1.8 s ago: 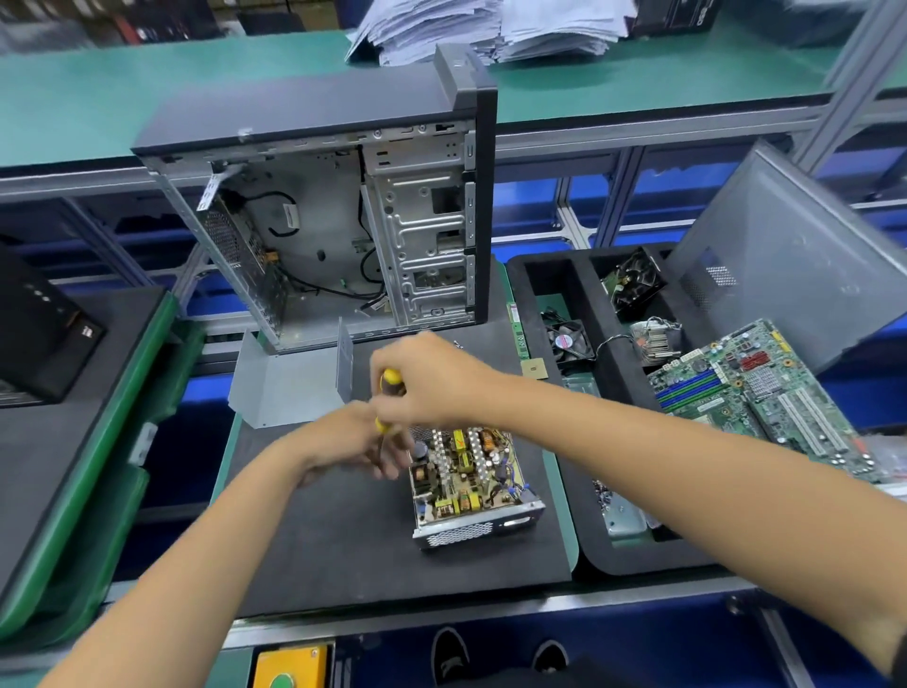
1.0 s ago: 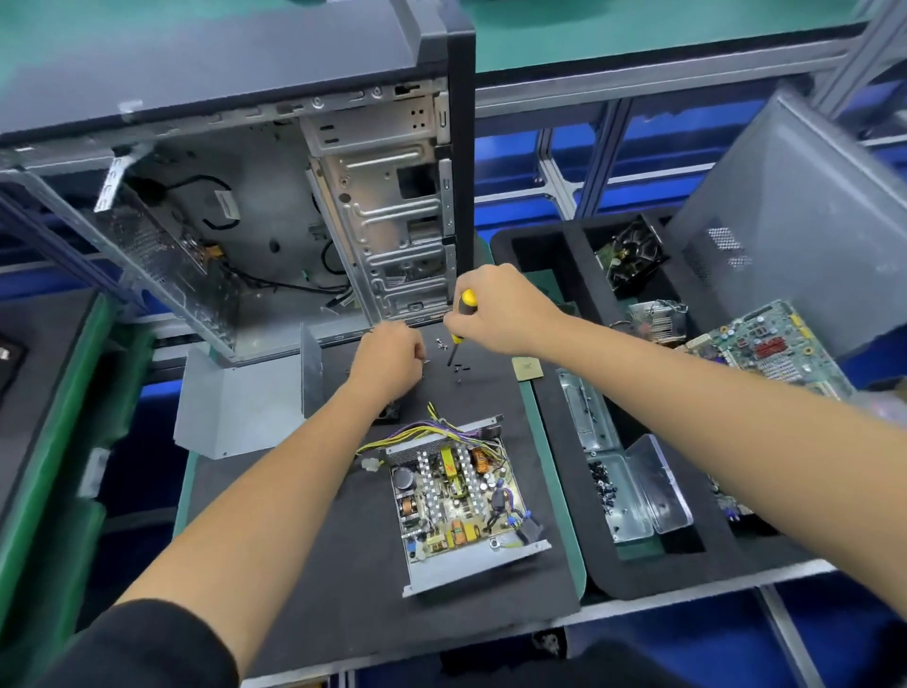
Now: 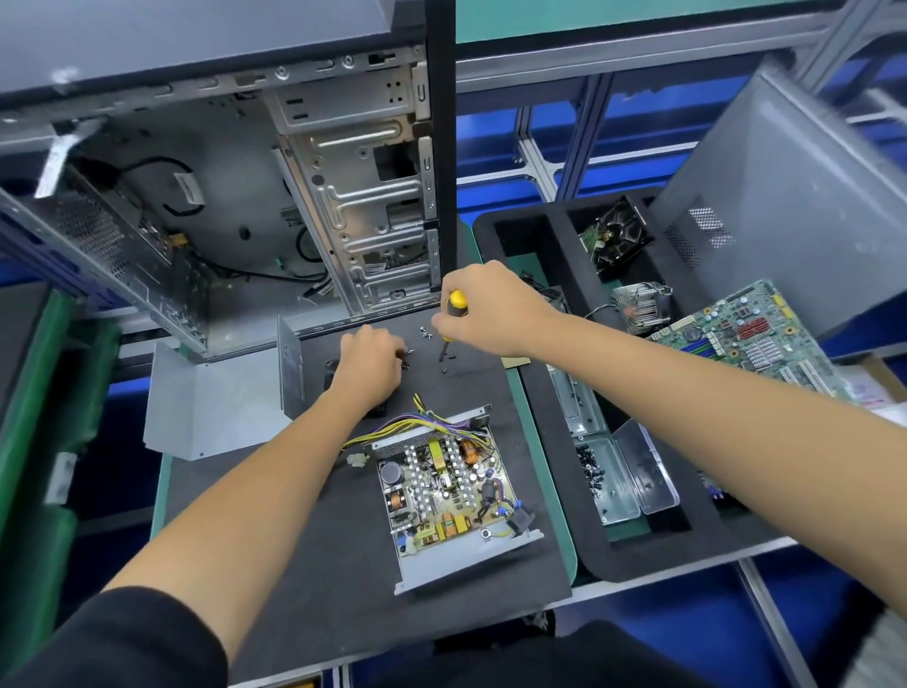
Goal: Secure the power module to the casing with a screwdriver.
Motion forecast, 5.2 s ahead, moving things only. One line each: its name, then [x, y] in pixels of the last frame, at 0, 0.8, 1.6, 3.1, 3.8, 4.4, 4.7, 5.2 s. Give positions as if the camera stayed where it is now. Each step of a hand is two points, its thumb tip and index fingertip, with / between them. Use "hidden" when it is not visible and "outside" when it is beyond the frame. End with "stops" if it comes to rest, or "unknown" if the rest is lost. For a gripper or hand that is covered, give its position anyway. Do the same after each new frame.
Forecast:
yellow and black screwdriver: [452, 321] [428, 324] [459, 357] [478, 347] [530, 387] [563, 417] [559, 416] [536, 460]
left hand: [394, 350]/[402, 349] [392, 362]/[402, 358] [417, 391]/[430, 387] [431, 398]/[446, 387] [495, 481]/[501, 476] [517, 516]/[564, 494] [498, 509]/[529, 521] [510, 512]/[501, 509]
right hand: [435, 313]/[452, 317] [417, 302]/[436, 312] [453, 331]/[467, 342] [472, 325]/[481, 343] [527, 366]/[537, 382] [558, 396]/[567, 401] [551, 399]/[566, 407] [525, 446]/[537, 451]

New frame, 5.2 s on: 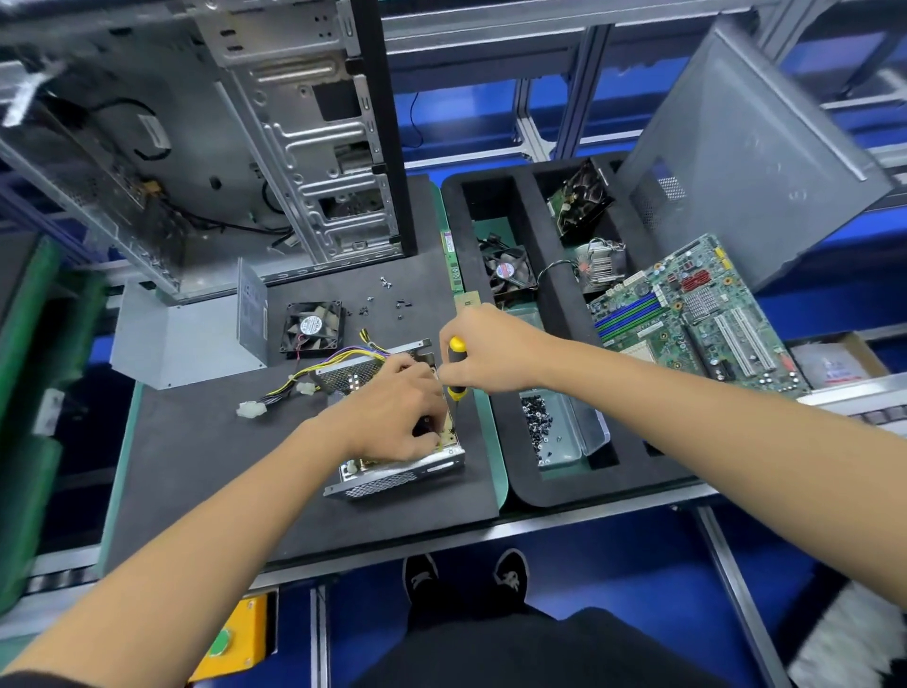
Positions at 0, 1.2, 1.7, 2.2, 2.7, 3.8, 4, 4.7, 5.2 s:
yellow and black screwdriver: [456, 380] [445, 395] hidden hidden hidden hidden hidden [448, 414] [443, 415]
left hand: [437, 432]/[431, 431] [438, 433]/[421, 433] [443, 421]/[439, 419] [440, 425]/[437, 420] [443, 427]/[442, 425] [449, 418]/[452, 409] [443, 422]/[442, 418] [444, 431]/[452, 422] [440, 430]/[447, 423]
right hand: [446, 367]/[458, 372] [432, 415]/[436, 405] [455, 414]/[434, 395] [456, 410]/[447, 398] [451, 403]/[431, 381] [455, 406]/[428, 377] [443, 380]/[434, 382] [447, 411]/[434, 371] [454, 412]/[431, 375]

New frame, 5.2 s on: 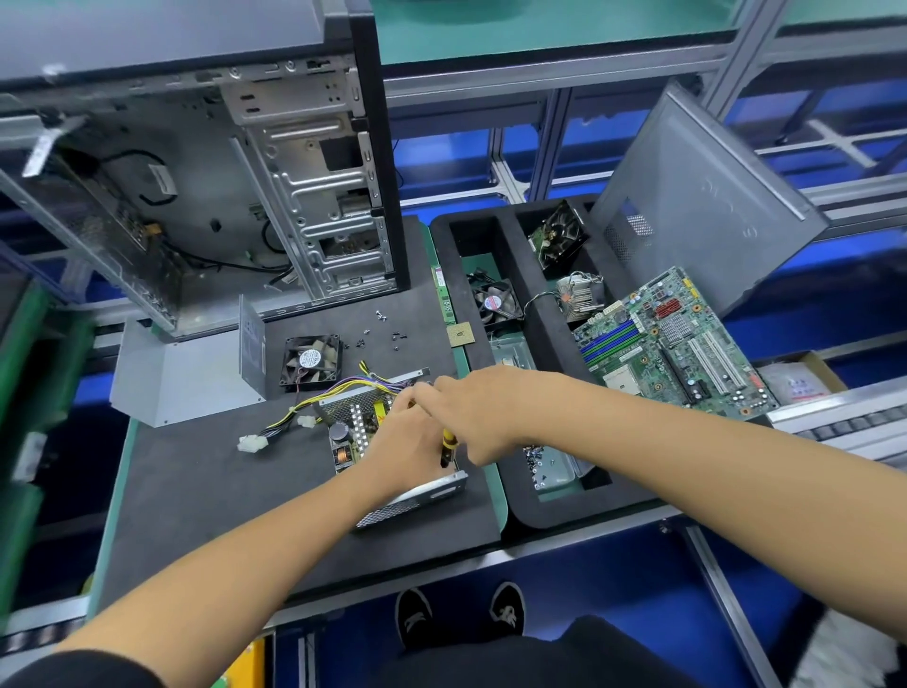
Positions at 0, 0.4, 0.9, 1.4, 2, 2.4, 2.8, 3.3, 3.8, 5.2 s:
yellow and black screwdriver: [448, 437] [446, 432] [444, 427] [421, 305] [384, 299] [382, 301] [381, 300] [394, 296] [382, 269] [431, 325]
small screw: hidden hidden hidden hidden hidden hidden hidden hidden [362, 306] [386, 324]
left hand: [442, 454]/[448, 446] [445, 454]/[445, 451] [441, 450]/[435, 452] [444, 375]/[435, 388] [347, 331]/[348, 329] [356, 330]/[356, 339] [358, 336]/[367, 338] [364, 327]/[365, 332] [354, 309]/[365, 302] [376, 327]/[396, 319]
right hand: [458, 434]/[435, 400] [447, 430]/[439, 405] [444, 430]/[437, 413] [402, 294]/[431, 295] [382, 292]/[386, 290] [378, 293]/[383, 293] [376, 292]/[381, 292] [386, 288]/[395, 290] [378, 256]/[386, 261] [439, 317]/[446, 323]

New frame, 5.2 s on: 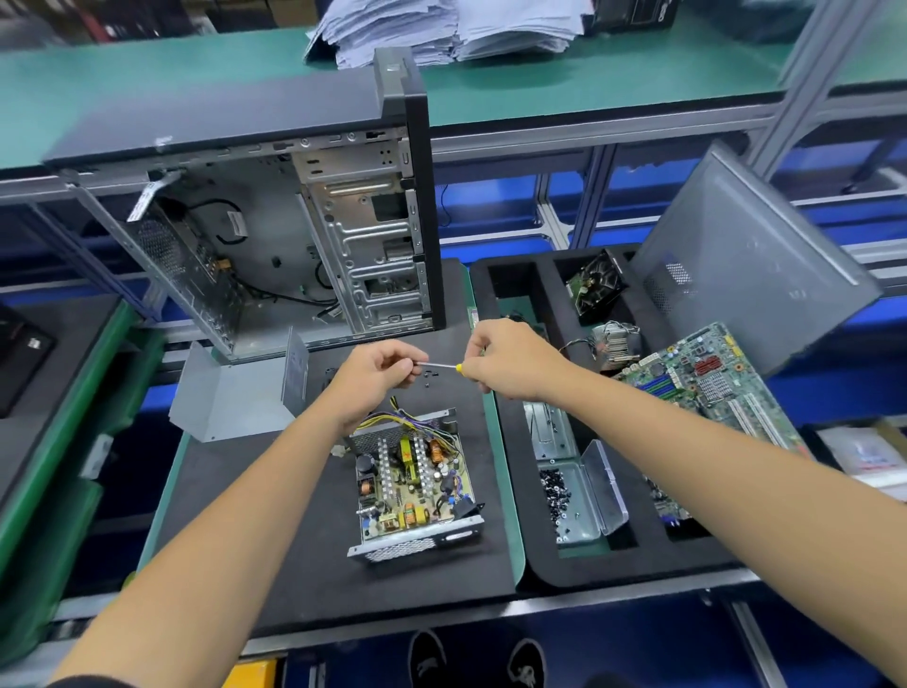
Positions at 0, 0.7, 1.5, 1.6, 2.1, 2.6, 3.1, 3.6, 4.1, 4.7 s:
yellow and black screwdriver: [458, 367] [480, 408] [495, 476] [503, 481] [506, 480] [495, 474] [493, 470] [485, 434] [492, 382] [478, 398]
open power supply module with wires: [412, 485] [412, 485] [414, 490] [415, 491] [416, 485] [417, 490] [416, 486] [409, 483] [408, 443] [402, 416]
small screw: [417, 363] [431, 403] hidden hidden hidden hidden hidden [433, 424] [437, 374] [448, 405]
left hand: [408, 364]/[426, 359] [401, 403]/[410, 392] [483, 517]/[488, 499] [487, 515]/[495, 501] [454, 550]/[470, 520] [450, 552]/[448, 548] [453, 544]/[479, 504] [438, 521]/[441, 509] [435, 433]/[455, 431] [426, 396]/[447, 395]
right hand: [466, 361]/[472, 366] [489, 402]/[494, 404] [509, 475]/[511, 471] [514, 478]/[516, 476] [516, 476]/[518, 476] [504, 470]/[509, 467] [501, 465]/[506, 462] [495, 431]/[500, 432] [500, 375]/[507, 379] [493, 385]/[503, 384]

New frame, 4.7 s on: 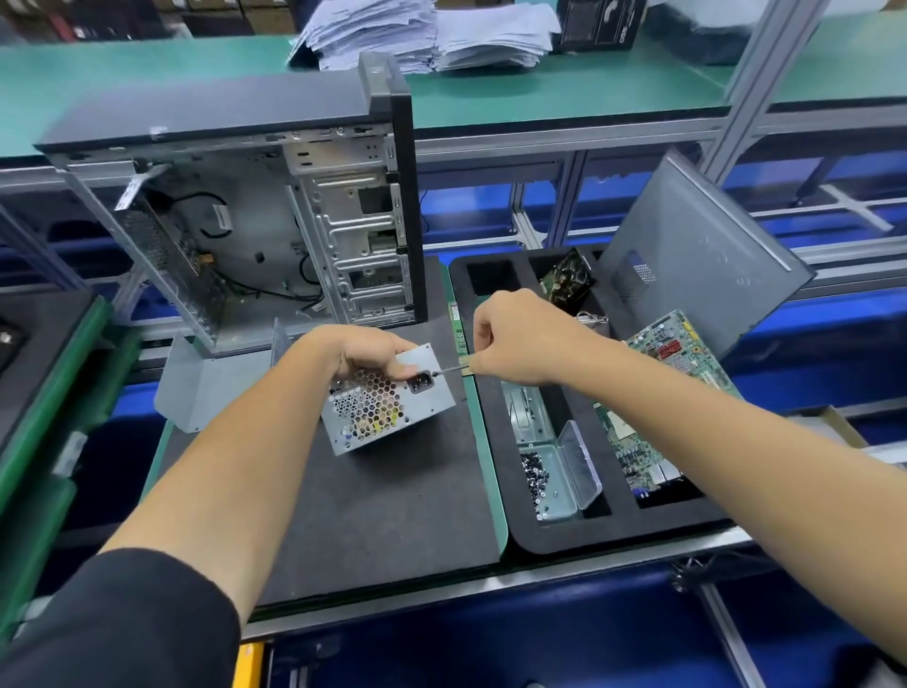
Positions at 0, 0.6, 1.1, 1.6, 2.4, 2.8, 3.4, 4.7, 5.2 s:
yellow and black screwdriver: [461, 367] [456, 369] [447, 363] [442, 363] stops
right hand: [475, 354]/[484, 354] [473, 355]/[478, 351] [466, 351]/[452, 351] [449, 360]/[433, 341] [433, 317]/[440, 322] [439, 321]/[437, 323] [441, 333]/[437, 320] [449, 331]/[449, 310] [435, 339]/[432, 310]

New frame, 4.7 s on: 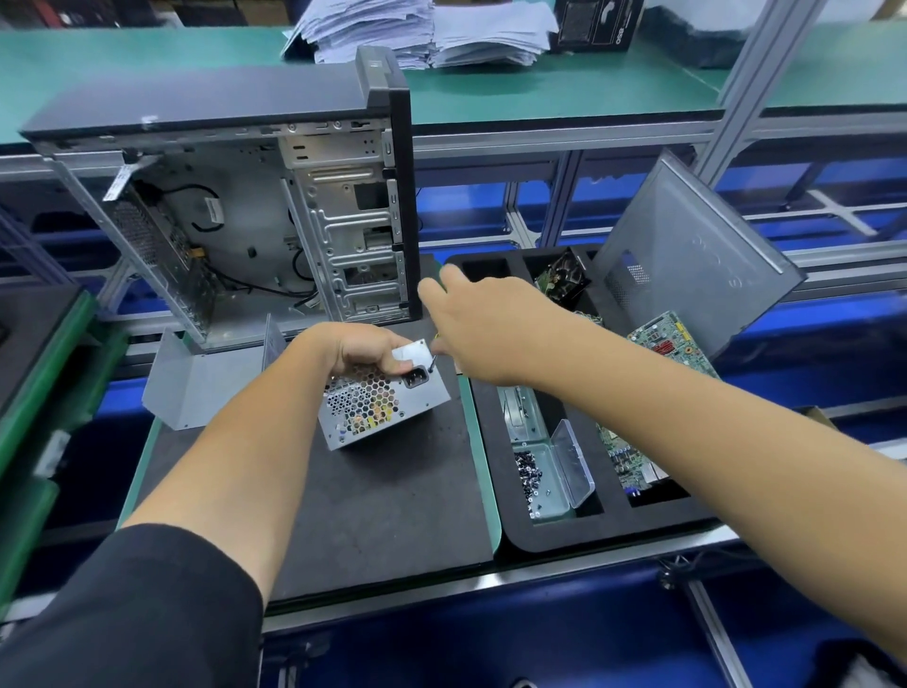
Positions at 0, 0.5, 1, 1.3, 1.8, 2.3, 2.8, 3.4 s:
yellow and black screwdriver: [434, 362] [432, 362] [435, 364] [436, 366] [439, 356] [432, 370] [414, 353] [390, 330]
open power supply module with wires: [383, 394] [383, 395] [384, 400] [385, 400] [385, 400] [384, 401] [386, 402] [393, 464]
left hand: [408, 369]/[427, 363] [408, 369]/[419, 370] [406, 377]/[396, 383] [409, 374]/[422, 372] [409, 373]/[425, 373] [408, 374]/[427, 374] [404, 376]/[425, 372] [435, 475]/[427, 468]
right hand: [447, 329]/[447, 308] [433, 337]/[430, 307] [402, 342]/[418, 318] [429, 315]/[437, 315] [442, 320]/[451, 328] [438, 339]/[440, 325] [421, 342]/[437, 335] [393, 334]/[408, 334]

